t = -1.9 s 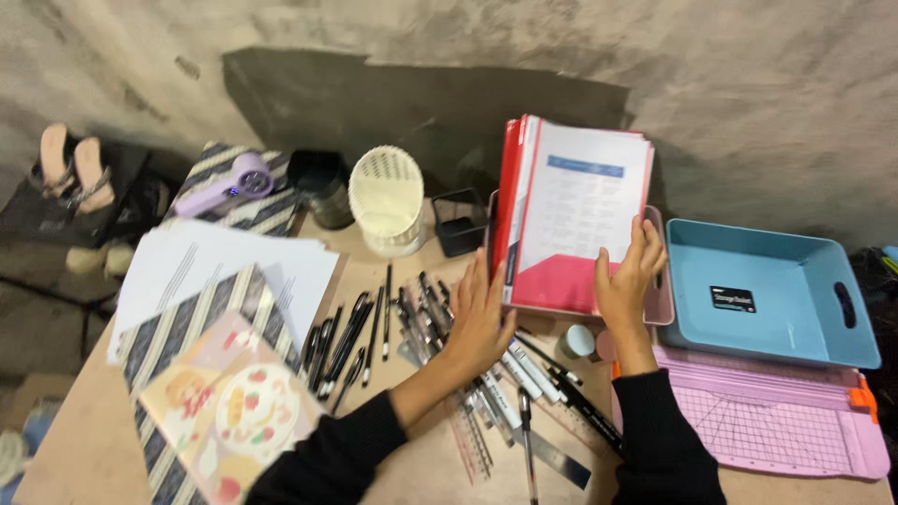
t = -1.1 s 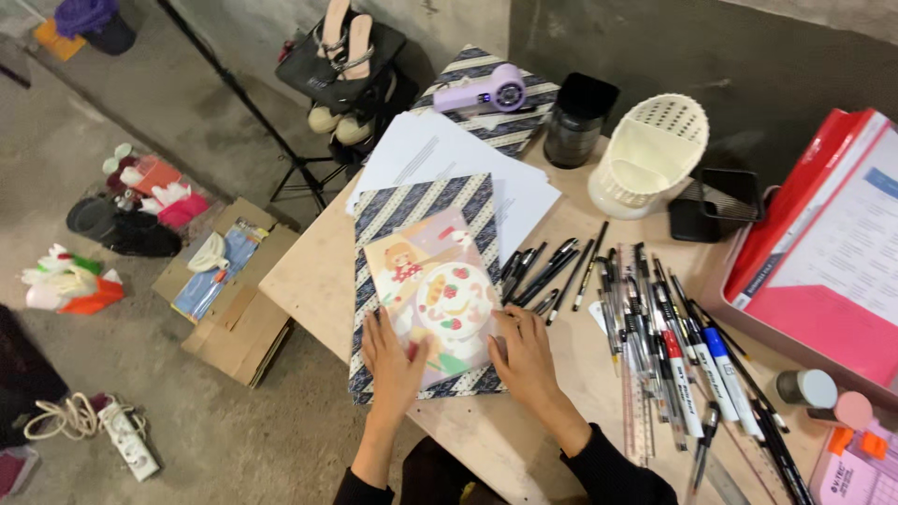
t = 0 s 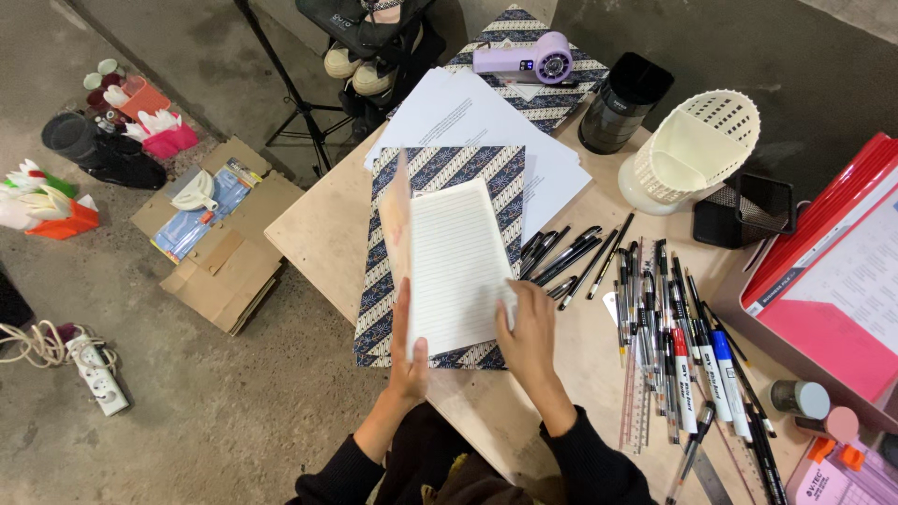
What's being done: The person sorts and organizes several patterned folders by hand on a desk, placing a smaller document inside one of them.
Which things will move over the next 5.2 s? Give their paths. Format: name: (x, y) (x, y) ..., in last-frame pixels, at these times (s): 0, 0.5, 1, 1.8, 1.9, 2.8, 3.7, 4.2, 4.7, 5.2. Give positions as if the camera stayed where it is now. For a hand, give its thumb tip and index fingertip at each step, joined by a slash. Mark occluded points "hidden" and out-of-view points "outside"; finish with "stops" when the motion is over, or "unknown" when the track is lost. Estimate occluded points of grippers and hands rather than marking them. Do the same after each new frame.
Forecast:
pink cartoon-illustrated notebook: (452, 269) (450, 277) (495, 270) (521, 310) (519, 310) (522, 307) (525, 305) (533, 311) (546, 315) (541, 314)
left hand: (423, 337)/(408, 287) (481, 376)/(471, 329) (421, 272)/(432, 253) (459, 274)/(470, 262) (460, 272)/(474, 266) (466, 274)/(476, 269) (465, 273)/(472, 264) stops
right hand: (495, 303)/(506, 279) (531, 289)/(514, 291) (558, 317)/(559, 300) (443, 301)/(469, 243) (464, 291)/(489, 237) (514, 270)/(537, 221) (489, 236)/(500, 192) (525, 263)/(549, 219) (452, 315)/(475, 264) (539, 304)/(568, 257)

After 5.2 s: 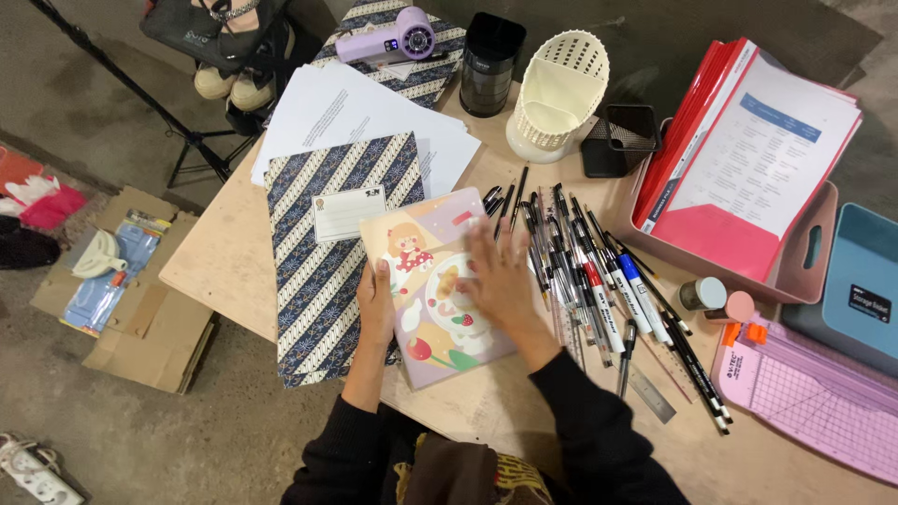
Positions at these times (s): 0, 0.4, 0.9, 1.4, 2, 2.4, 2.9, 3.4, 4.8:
pink cartoon-illustrated notebook: (442, 289) (446, 289) (442, 286) (442, 292) (445, 262) (474, 267) (468, 288) (459, 290) (459, 291)
left hand: (383, 264)/(390, 251) (382, 266)/(395, 257) (382, 265)/(393, 254) (382, 271)/(394, 264) (391, 306)/(412, 249) (535, 361)/(535, 297) (431, 308)/(418, 265) (524, 292)/(514, 241) (447, 227)/(422, 189)
right hand: (462, 278)/(475, 227) (392, 347)/(404, 289) (433, 325)/(457, 271) (448, 331)/(469, 281) (413, 355)/(452, 264) (524, 284)/(516, 270) (497, 290)/(494, 274) (503, 291)/(502, 281) (493, 289)/(493, 272)

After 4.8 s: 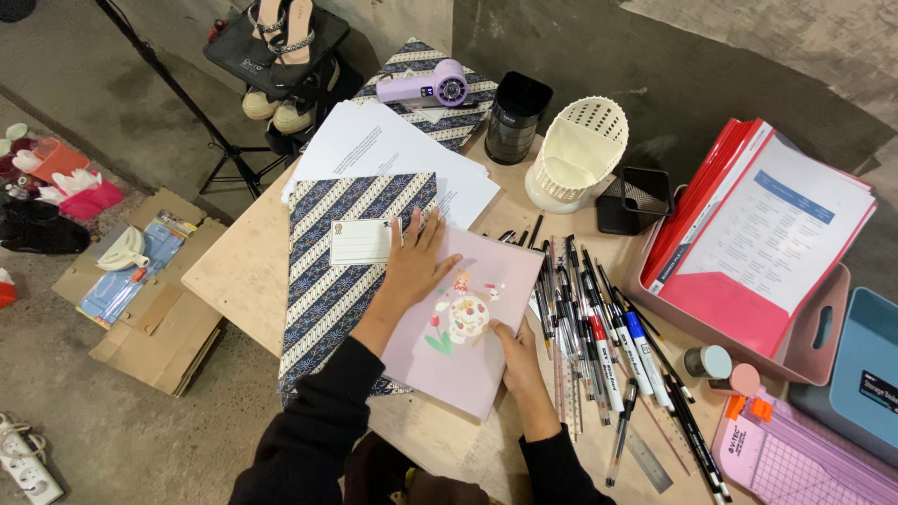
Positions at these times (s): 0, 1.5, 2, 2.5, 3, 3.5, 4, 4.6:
pink cartoon-illustrated notebook: (462, 320) (463, 301) (457, 295) (464, 300) (443, 281) (456, 315) (493, 281) (509, 265)
left hand: (458, 257)/(440, 217) (422, 341)/(416, 301) (469, 395)/(494, 369) (399, 366)/(410, 339) (454, 297)/(456, 257) (475, 325)/(465, 303) (411, 253)/(421, 227) (396, 299)/(393, 275)
right hand: (495, 323)/(497, 306) (491, 304)/(491, 290) (495, 303)/(494, 289) (494, 306)/(499, 288) (493, 325)/(491, 313) (491, 342)/(493, 315) (515, 321)/(518, 305) (533, 304)/(539, 274)

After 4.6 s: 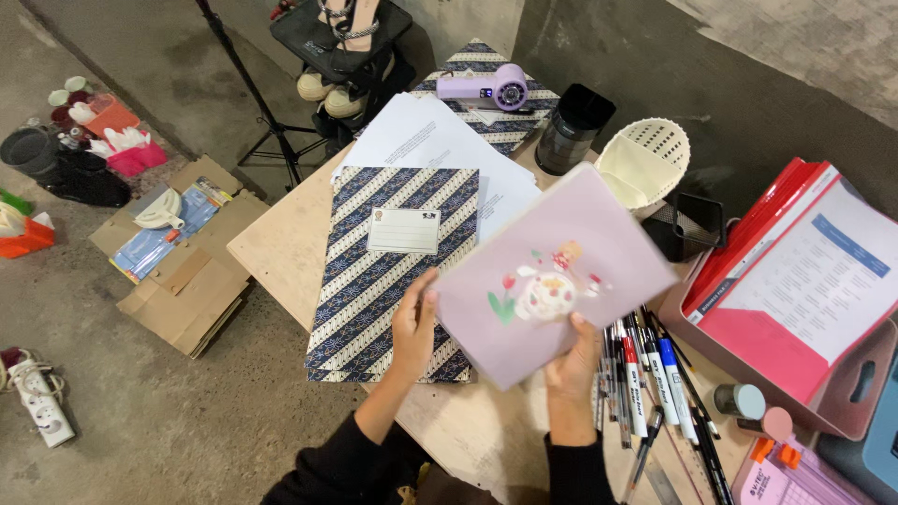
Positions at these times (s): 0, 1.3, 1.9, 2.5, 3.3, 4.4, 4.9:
pink cartoon-illustrated notebook: (553, 276) (513, 254) (433, 278) (427, 260) (421, 274) (419, 283) (421, 284)
left hand: (436, 294)/(435, 270) (497, 371)/(489, 290) (381, 314)/(385, 283) (392, 280)/(384, 268) (391, 293)/(385, 276) (392, 304)/(378, 301) (393, 303)/(379, 297)
right hand: (572, 318)/(580, 289) (500, 333)/(508, 301) (470, 298)/(486, 273) (462, 292)/(466, 280) (454, 300)/(473, 274) (379, 261)/(390, 221) (427, 232)/(438, 198)

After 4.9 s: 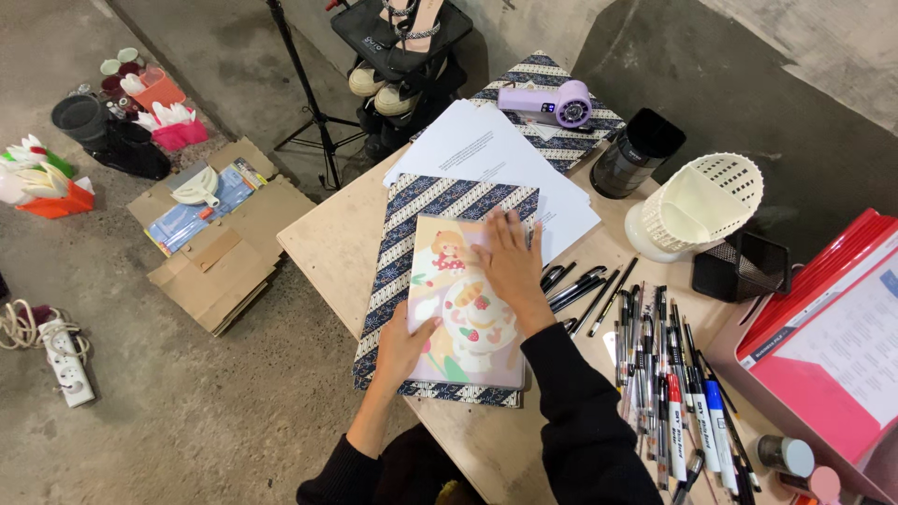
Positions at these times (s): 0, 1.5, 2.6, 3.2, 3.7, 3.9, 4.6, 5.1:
pink cartoon-illustrated notebook: (467, 302) (469, 304) (558, 347) (642, 394) (635, 394) (632, 419) (685, 443) (709, 444)
left hand: (439, 319)/(423, 311) (439, 322)/(422, 312) (503, 368)/(494, 340) (583, 372)/(580, 347) (554, 377)/(572, 342) (549, 371)/(571, 359) (655, 392)/(652, 355) (660, 385)/(647, 362)
right hand: (477, 249)/(491, 215) (475, 300)/(490, 262) (589, 392)/(597, 374) (636, 431)/(642, 417) (633, 440)/(644, 421) (647, 466)/(678, 447) (687, 492)/(729, 482) (701, 428)/(736, 395)

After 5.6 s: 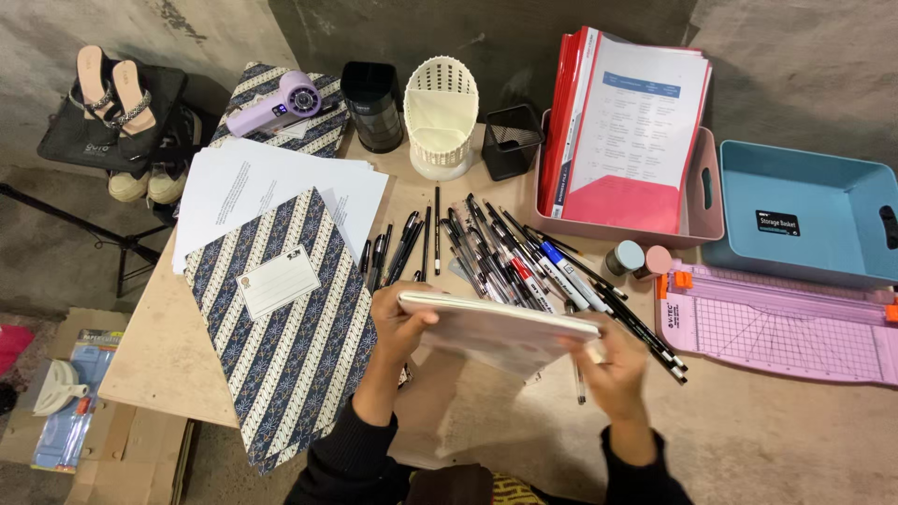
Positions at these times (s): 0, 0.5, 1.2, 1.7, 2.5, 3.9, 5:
pink cartoon-illustrated notebook: (497, 331) (477, 334) (485, 310) (486, 310) (499, 294) (482, 290) (497, 293)
left hand: (436, 314)/(431, 296) (441, 338)/(434, 323) (452, 313)/(417, 287) (567, 382)/(540, 318) (540, 403)/(556, 364) (441, 291)/(438, 274) (451, 301)/(451, 280)
right hand: (563, 333)/(569, 317) (509, 358)/(509, 346) (539, 330)/(525, 308) (552, 322)/(531, 311) (558, 305)/(537, 296) (501, 330)/(522, 284) (445, 295)/(464, 237)

